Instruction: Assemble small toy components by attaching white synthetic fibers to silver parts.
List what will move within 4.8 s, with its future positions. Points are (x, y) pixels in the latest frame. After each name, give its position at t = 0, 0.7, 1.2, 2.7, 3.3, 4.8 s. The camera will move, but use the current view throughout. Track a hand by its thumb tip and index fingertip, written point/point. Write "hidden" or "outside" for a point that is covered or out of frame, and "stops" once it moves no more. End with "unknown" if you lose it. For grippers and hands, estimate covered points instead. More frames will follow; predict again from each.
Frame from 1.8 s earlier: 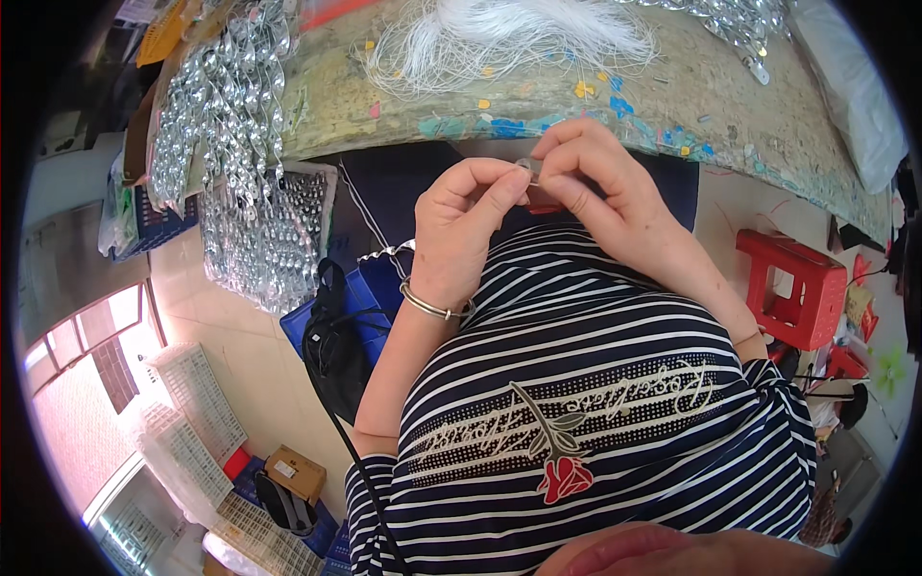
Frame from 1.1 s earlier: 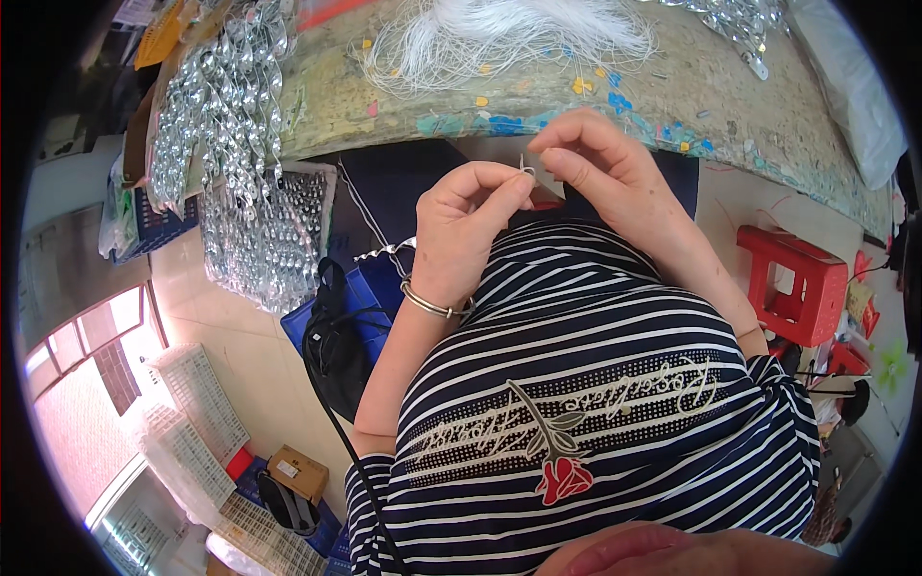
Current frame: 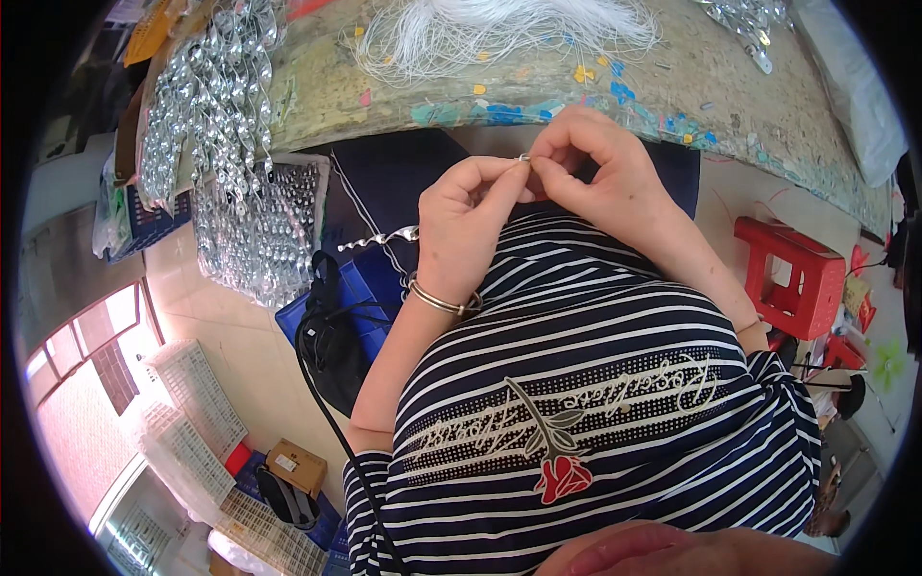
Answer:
twisted silver strip: (406, 233) (407, 237) (398, 237) (224, 125) hidden hidden
left hand: (520, 175)/(522, 169) (526, 183)/(530, 177) (523, 178)/(528, 173) (239, 153)/(228, 139) (229, 117)/(210, 105) (409, 2)/outside
right hand: (542, 166)/(543, 160) (541, 164)/(538, 166) (552, 145)/(549, 149) (624, 49)/(612, 49) (616, 35)/(605, 34) (503, 201)/(471, 187)

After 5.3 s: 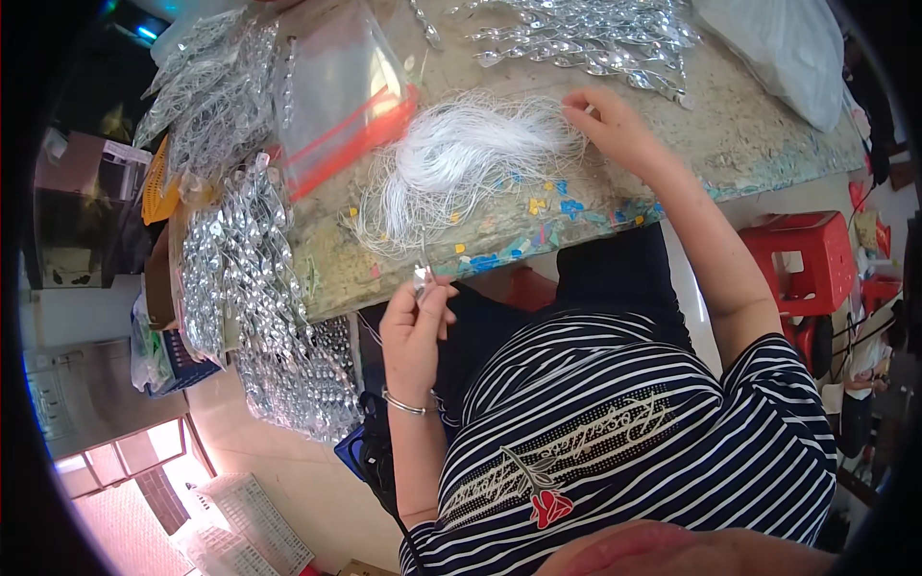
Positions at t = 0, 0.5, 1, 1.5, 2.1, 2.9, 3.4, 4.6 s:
twisted silver strip: (422, 279) (459, 285) (448, 263) (448, 273) (412, 296) (464, 280) (473, 263) hidden
white fiber strand: hidden hidden (519, 222) (506, 261) (507, 250) (503, 277) (491, 251) (495, 248)
left hand: (433, 287)/(434, 265) (465, 301)/(476, 288) (451, 290)/(458, 268) (486, 299)/(460, 254) (452, 297)/(455, 289) (490, 294)/(491, 282) (478, 287)/(476, 255) unknown
right hand: (566, 118)/(564, 109) (573, 108)/(572, 107) (543, 195)/(542, 203) (519, 260)/(520, 266) (569, 202)/(568, 214) (522, 274)/(515, 272) (518, 247)/(510, 249) (523, 250)/(519, 250)

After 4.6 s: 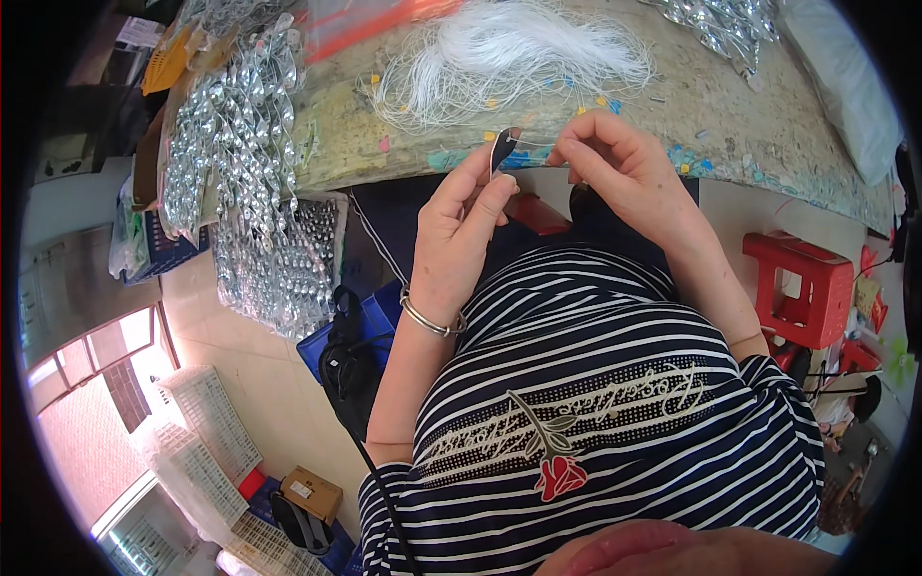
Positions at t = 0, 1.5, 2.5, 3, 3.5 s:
twisted silver strip: hidden (407, 294) (425, 286) (444, 212) (477, 214)
white fiber strand: (534, 143) (547, 164) (546, 182) (518, 193) (541, 170)
right hand: (567, 152)/(560, 151) (556, 150)/(549, 153) (543, 160)/(540, 170) (594, 190)/(589, 194) (629, 131)/(615, 133)

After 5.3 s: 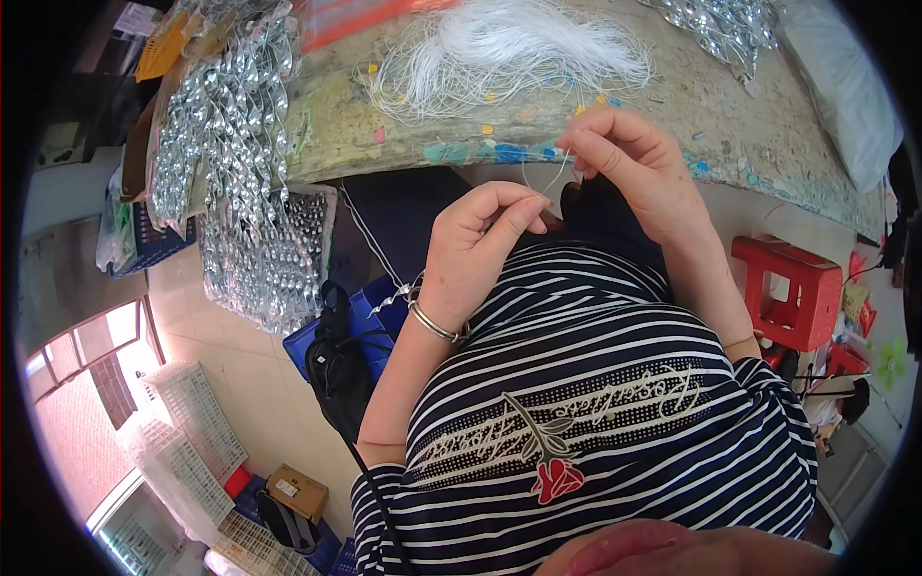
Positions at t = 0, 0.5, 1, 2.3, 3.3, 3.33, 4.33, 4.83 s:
twisted silver strip: (408, 289) (409, 290) (410, 288) (506, 258) (511, 255) (510, 256) (505, 256) (491, 242)
white fiber strand: (558, 173) (545, 178) (545, 181) (511, 186) (513, 175) (511, 176) (520, 189) (537, 191)
left hand: (534, 207)/(544, 205) (543, 215)/(551, 212) (545, 215)/(550, 217) (502, 194)/(504, 205) (501, 190)/(504, 196) (501, 191)/(503, 196) (503, 198)/(507, 201) (497, 205)/(497, 208)
right hand: (581, 137)/(565, 143) (563, 149)/(548, 159) (557, 157)/(547, 161) (535, 194)/(532, 187) (533, 189)/(530, 187) (532, 189)/(530, 186) (536, 185)/(537, 182) (568, 182)/(571, 179)

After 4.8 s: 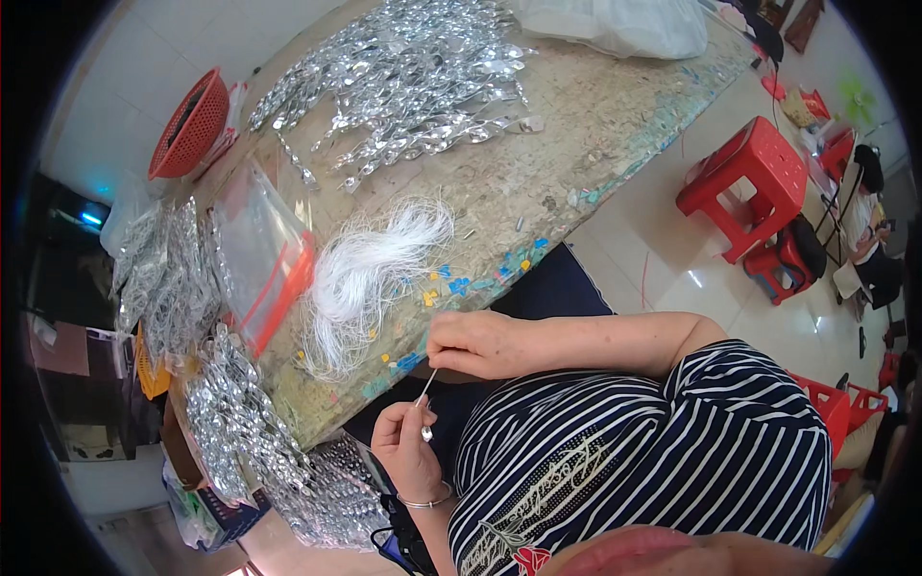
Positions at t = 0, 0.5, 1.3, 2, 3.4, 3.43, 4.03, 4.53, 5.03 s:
twisted silver strip: (426, 431) (434, 436) (432, 433) (404, 495) (401, 481) (401, 481) (401, 481) (405, 476) (400, 484)
left hand: (413, 407)/(415, 408) (417, 406)/(417, 400) (420, 402)/(422, 395) (418, 395)/(415, 389) (428, 397)/(432, 394) (428, 398)/(432, 395) (422, 398)/(422, 394) stops

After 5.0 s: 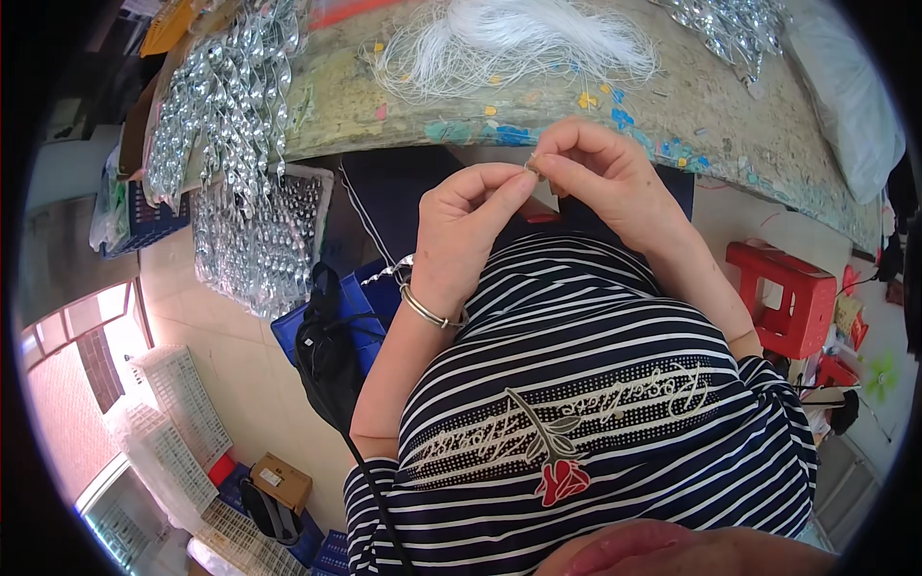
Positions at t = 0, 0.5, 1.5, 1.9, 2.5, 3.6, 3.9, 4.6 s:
twisted silver strip: (405, 264) (399, 267) (483, 228) (451, 217) (239, 101) hidden hidden hidden
twisted silver strip: hidden hidden hidden hidden hidden (510, 142) (547, 140) (489, 165)
white fiber strand: (532, 166) (529, 164) (587, 153) hidden hidden hidden hidden hidden
left hand: (528, 183)/(531, 174) (524, 178)/(527, 169) (525, 229)/(532, 201) (441, 237)/(444, 230) (225, 135)/(212, 118) (536, 144)/(525, 69) (545, 166)/(553, 121) (494, 182)/(498, 173)
right hand: (546, 165)/(541, 166) (545, 162)/(536, 163) (659, 73)/(656, 82) (675, 48)/(664, 50) (671, 58)/(661, 47) (606, 159)/(582, 139) (611, 121)/(597, 98) (629, 33)/(630, 34)

